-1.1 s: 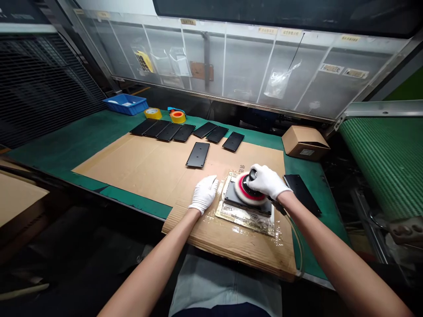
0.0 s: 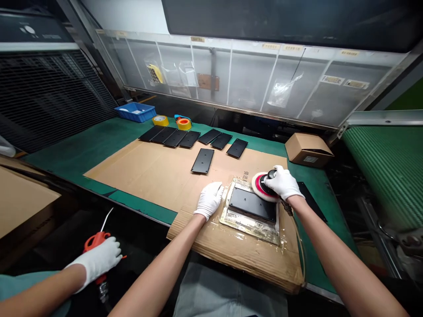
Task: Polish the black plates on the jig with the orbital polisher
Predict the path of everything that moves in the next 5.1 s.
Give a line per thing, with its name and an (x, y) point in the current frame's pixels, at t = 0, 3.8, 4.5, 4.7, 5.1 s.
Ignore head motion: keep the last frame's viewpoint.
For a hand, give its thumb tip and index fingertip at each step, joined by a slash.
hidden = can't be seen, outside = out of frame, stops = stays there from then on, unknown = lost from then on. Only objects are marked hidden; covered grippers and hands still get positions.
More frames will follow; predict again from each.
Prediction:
orbital polisher with red and white pad: (266, 185) (278, 187) stops
black rectangular plate: (252, 203) (244, 309) (224, 272) (222, 276) (223, 293)
metal utility knife: (324, 255) (324, 255) (324, 254) (343, 265) (273, 273)
left hand: (222, 188)/(224, 185) (243, 283)/(257, 271) (227, 262)/(232, 250) (223, 264)/(227, 251) (226, 273)/(230, 260)
right hand: (266, 178)/(273, 169) outside/(240, 261) (325, 259)/(324, 255) (334, 259)/(335, 254) (268, 282)/(269, 261)

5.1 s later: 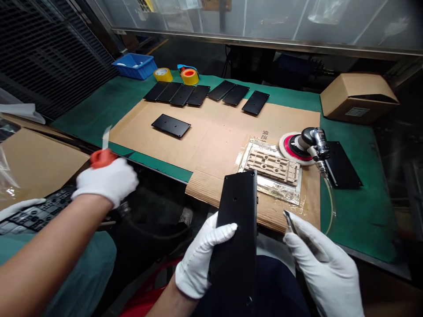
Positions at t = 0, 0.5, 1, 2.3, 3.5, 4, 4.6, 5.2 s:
black rectangular plate: (236, 240) (238, 226) (246, 225) outside outside outside outside (225, 253)
metal utility knife: (294, 231) (292, 226) (299, 224) (281, 301) outside (247, 313) outside (347, 207)
left hand: (239, 227)/(244, 215) (240, 228)/(241, 211) (249, 239)/(249, 231) (242, 225)/(226, 244) (261, 236)/(237, 253) (260, 236)/(236, 254) (258, 236)/(233, 255) (250, 178)/(230, 195)
right hand: (285, 236)/(287, 218) (286, 225)/(280, 217) (295, 216)/(290, 224) (258, 293)/(249, 264) outside/(239, 306) outside/(240, 294) outside/(236, 311) (344, 206)/(344, 199)

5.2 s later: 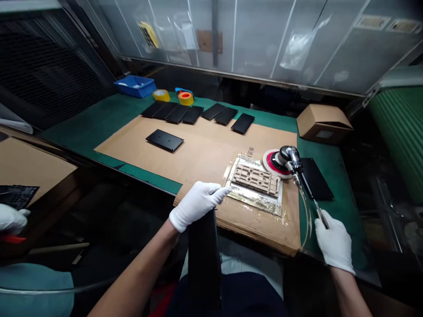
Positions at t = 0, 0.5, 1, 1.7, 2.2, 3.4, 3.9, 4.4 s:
orbital polisher with red and white pad: (281, 160) (281, 160) (277, 159) (291, 154) (281, 158) (248, 172) (247, 174) (246, 176)
black rectangular plate: (204, 255) (258, 190) (255, 172) (265, 181) (257, 184) (261, 193) stops
left hand: (231, 189)/(215, 205) (272, 198)/(268, 163) (250, 184)/(263, 160) (266, 199)/(279, 182) (271, 206)/(278, 186) (216, 168)/(219, 168) unknown
right hand: (320, 217)/(321, 211) (237, 204)/(231, 204) (275, 157)/(290, 143) (296, 153)/(305, 138) (284, 149)/(296, 140) (247, 164)/(247, 158) unknown

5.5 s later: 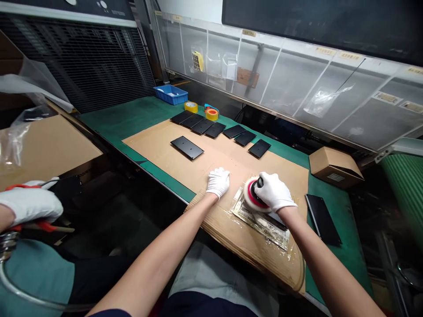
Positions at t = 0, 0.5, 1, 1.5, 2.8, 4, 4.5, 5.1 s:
orbital polisher with red and white pad: (257, 193) (263, 200) (267, 200) (259, 198) (260, 200) (266, 199) (265, 198) (262, 198)
right hand: (256, 186)/(259, 183) (264, 192)/(267, 188) (269, 192)/(273, 186) (261, 189)/(262, 187) (260, 194)/(263, 192) (266, 192)/(268, 187) stops

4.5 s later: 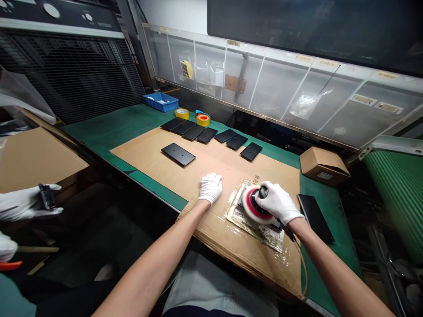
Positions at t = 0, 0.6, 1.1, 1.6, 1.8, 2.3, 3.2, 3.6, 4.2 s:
orbital polisher with red and white pad: (258, 202) (255, 202) (256, 203) (258, 202) (259, 200) (255, 202) (267, 210) (264, 203) (259, 199)
right hand: (258, 195)/(260, 189) (256, 195)/(258, 190) (257, 196)/(259, 191) (258, 196)/(261, 191) (258, 195)/(261, 191) (257, 195)/(260, 191) (270, 201)/(272, 193) (264, 198)/(267, 193) (260, 195)/(262, 190)

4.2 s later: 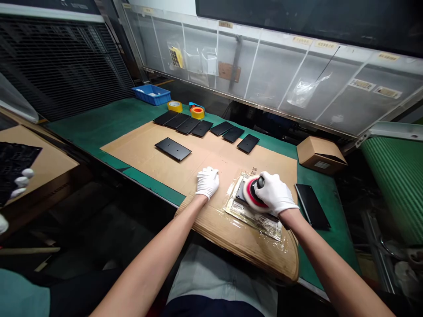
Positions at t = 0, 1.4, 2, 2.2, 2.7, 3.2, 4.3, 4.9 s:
orbital polisher with red and white pad: (256, 191) (259, 189) (261, 190) (256, 192) (261, 197) (275, 206) (269, 193) (256, 188)
right hand: (257, 187)/(259, 183) (257, 186)/(259, 182) (260, 186)/(262, 182) (258, 187)/(260, 182) (263, 189)/(266, 184) (277, 198)/(280, 191) (270, 188)/(272, 184) (257, 182)/(257, 177)

